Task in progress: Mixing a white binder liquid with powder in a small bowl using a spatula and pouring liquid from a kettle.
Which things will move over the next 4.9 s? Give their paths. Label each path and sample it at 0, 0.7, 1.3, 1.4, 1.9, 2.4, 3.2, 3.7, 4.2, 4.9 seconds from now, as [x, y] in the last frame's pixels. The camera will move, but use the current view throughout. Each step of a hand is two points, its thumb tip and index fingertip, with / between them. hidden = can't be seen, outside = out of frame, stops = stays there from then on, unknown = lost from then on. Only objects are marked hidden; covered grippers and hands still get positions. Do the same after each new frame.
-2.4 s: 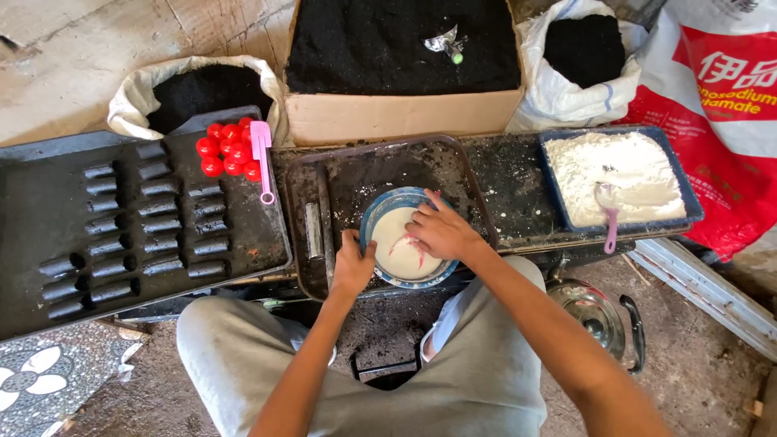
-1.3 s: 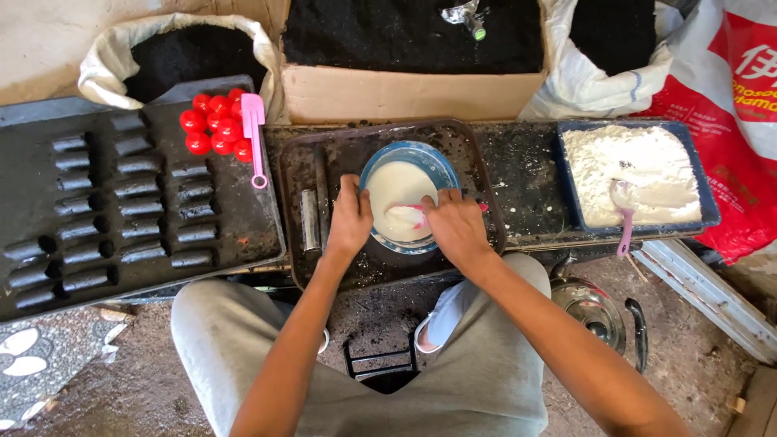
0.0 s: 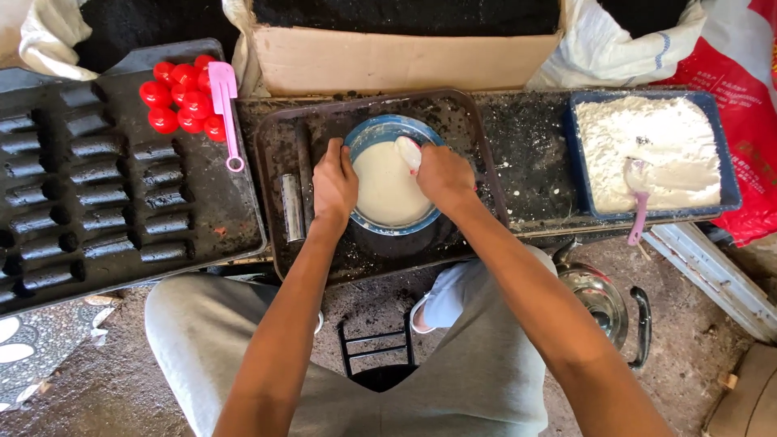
hot pink plastic spoon: [419, 165] [404, 161] [386, 180] [384, 185] [430, 185] [434, 153] [401, 164] [404, 204] [457, 159] [481, 139]
left hand: [345, 150]/[347, 146] [340, 138]/[341, 131] [340, 138]/[341, 132] [341, 138]/[341, 132] [344, 137]/[345, 129] [353, 140]/[353, 134] [347, 135]/[350, 130] [345, 146]/[348, 146] stops
right hand: [427, 168]/[430, 165] [404, 156]/[408, 168] [388, 189]/[397, 198] [388, 190]/[393, 199] [438, 192]/[430, 188] [436, 168]/[441, 158] [398, 172]/[399, 179] [417, 203]/[400, 196] [455, 162]/[454, 167] [473, 140]/[473, 144]

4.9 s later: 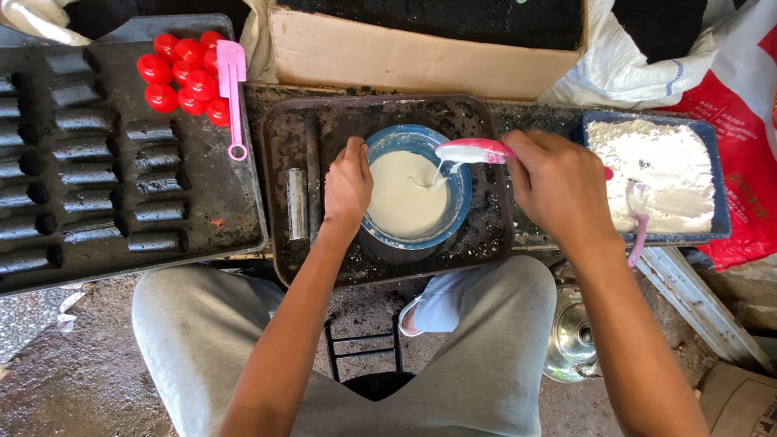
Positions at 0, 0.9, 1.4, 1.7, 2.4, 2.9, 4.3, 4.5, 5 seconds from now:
hot pink plastic spoon: [503, 151] [457, 184] stops
left hand: [363, 148]/[364, 147] [375, 151]/[375, 152] [375, 158]/[374, 159] [387, 181]/[363, 157] [623, 390]/[632, 387] [585, 402]/[589, 390] [611, 417]/[613, 411] outside outside
right hand: [512, 155]/[512, 160] [594, 259]/[604, 240] [581, 336]/[589, 325] [535, 335]/[545, 305] [560, 381]/[572, 355] [617, 411]/[639, 411] [650, 413]/[616, 383] outside [617, 385]/[585, 364]

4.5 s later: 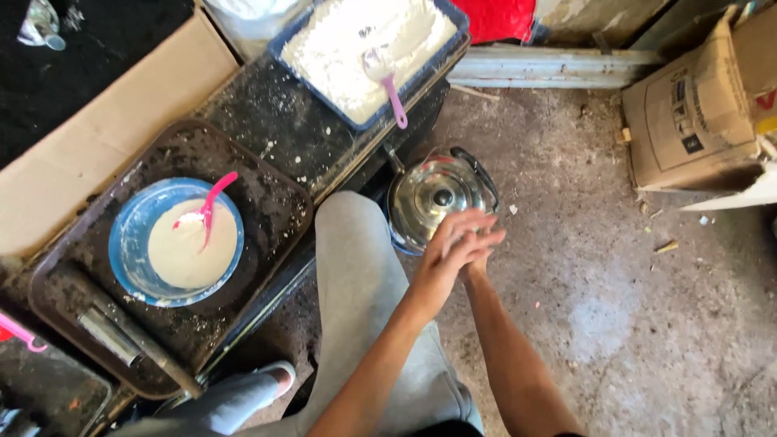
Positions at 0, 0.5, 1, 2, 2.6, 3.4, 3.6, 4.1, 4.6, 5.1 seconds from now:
steel kettle with black handle: [438, 202] [438, 202] [438, 202] [438, 202] [438, 202] [428, 204] [431, 208] [469, 192] [351, 182] [181, 264]
left hand: [469, 233]/[480, 212] [315, 200]/[337, 171] [319, 172]/[325, 165] [400, 193]/[398, 187] [403, 216]/[410, 201] [159, 279]/[168, 270] [129, 306]/[140, 300] [99, 329]/[87, 319] [112, 351]/[84, 341] [91, 364]/[64, 353]
right hand: [465, 291]/[438, 264] [483, 216]/[464, 217] [483, 217]/[470, 217] [504, 202]/[483, 199] [509, 199]/[491, 197] [453, 189]/[464, 195] [452, 190]/[464, 194] [516, 168]/[539, 170] [382, 85]/[410, 84] [127, 206]/[148, 194]

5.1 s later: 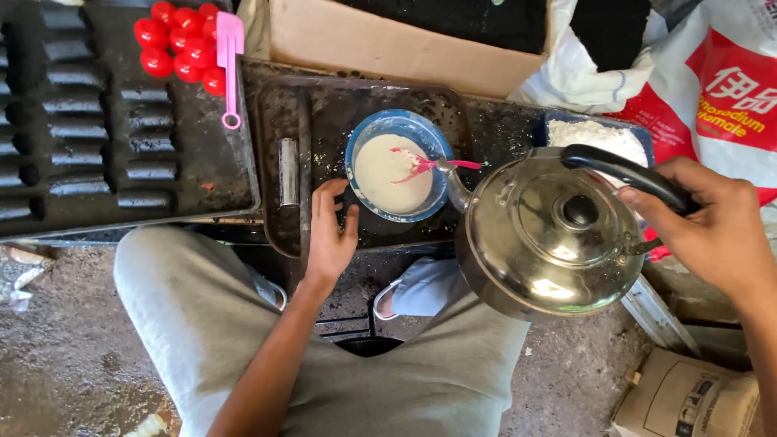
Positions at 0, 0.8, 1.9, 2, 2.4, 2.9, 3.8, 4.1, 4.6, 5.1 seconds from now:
steel kettle with black handle: [551, 233] [509, 223] [503, 226] [504, 226] [593, 244] [692, 345] [567, 320] [561, 318] [569, 314] [567, 316]
left hand: [353, 207]/[348, 183] [347, 203]/[342, 183] [347, 202]/[341, 183] [347, 202]/[341, 183] [356, 209]/[356, 190] [379, 213]/[380, 194] [405, 189]/[401, 164] [403, 197]/[405, 170] [414, 203]/[414, 176] [413, 203]/[413, 178]
right hand: [625, 195]/[641, 201] [524, 165]/[534, 162] [551, 177]/[561, 179] [556, 177]/[564, 181] [752, 233]/[765, 276] outside [603, 325]/[606, 337] [591, 321]/[597, 333] [604, 321]/[603, 336] [615, 329]/[611, 330]

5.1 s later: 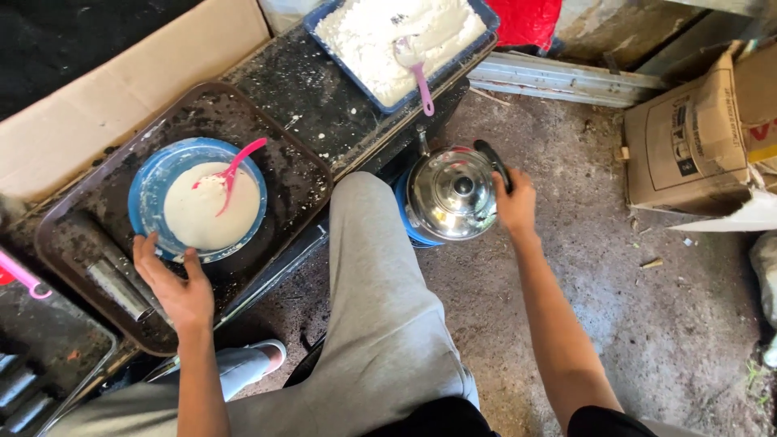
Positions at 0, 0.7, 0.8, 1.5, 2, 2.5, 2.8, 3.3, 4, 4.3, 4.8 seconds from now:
small blue bowl: [198, 200] [201, 202] [210, 201] [203, 201] [203, 208] [203, 216] [199, 217] [196, 216] [200, 213] [199, 213] [186, 209]
hot pink plastic spoon: [231, 171] [231, 171] [231, 171] [218, 191] [210, 191] [226, 208] [227, 178] [222, 188] [206, 224] [215, 231] [200, 165]
steel kettle with black handle: [454, 193] [431, 199] stops
left hand: [185, 252]/[155, 235] [146, 228]/[115, 224] [142, 216]/[126, 214] [119, 214]/[123, 208] [120, 200]/[122, 191] [120, 206]/[120, 198] [114, 209]/[118, 203] [105, 206]/[121, 206] [108, 202]/[121, 199] [107, 202]/[118, 199] [98, 195]/[106, 192]
right hand: [494, 173]/[497, 173] [323, 163]/[318, 147] [243, 187]/[226, 171] [198, 196]/[217, 190] [187, 198]/[190, 189] [216, 207]/[208, 205] [222, 182]/[222, 177] [208, 192]/[215, 186] [192, 227]/[191, 230] [198, 228]/[195, 231] [195, 171]/[185, 170]

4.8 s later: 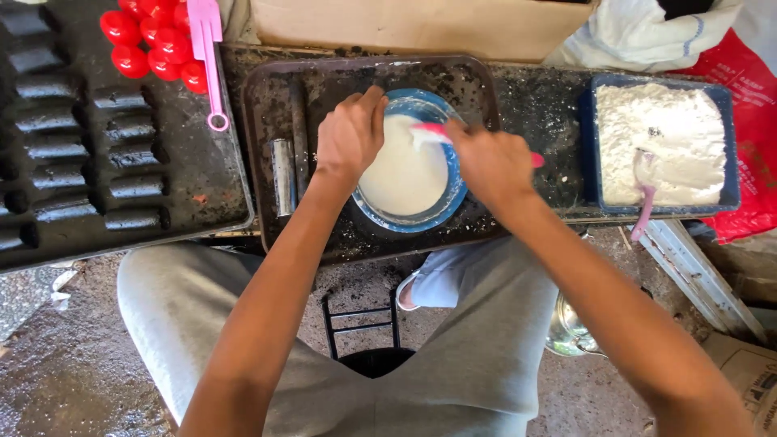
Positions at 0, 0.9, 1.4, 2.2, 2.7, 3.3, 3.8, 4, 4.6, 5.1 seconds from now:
small blue bowl: [407, 160] [390, 172] [393, 172] [394, 162] [395, 171] [394, 171] [395, 173] [402, 169] stops
hot pink plastic spoon: [447, 134] [387, 163] [393, 199] [410, 132] [429, 161] [413, 180] [392, 189] [408, 197] [435, 127] [392, 141]
left hand: [383, 105]/[380, 104] [360, 109]/[357, 124] [369, 111]/[367, 120] [368, 102]/[360, 115] [360, 107]/[353, 123] [357, 110]/[354, 120] [363, 110]/[357, 123] [366, 110]/[361, 123] [365, 112]/[359, 123] [362, 105]/[362, 117]
right hand: [469, 150]/[459, 140] [389, 167]/[386, 170] [417, 200]/[400, 200] [436, 140]/[432, 139] [442, 170]/[446, 173] [417, 190]/[423, 189] [407, 203]/[401, 198] [430, 202]/[415, 198] [454, 142]/[447, 141] [402, 154]/[402, 158]

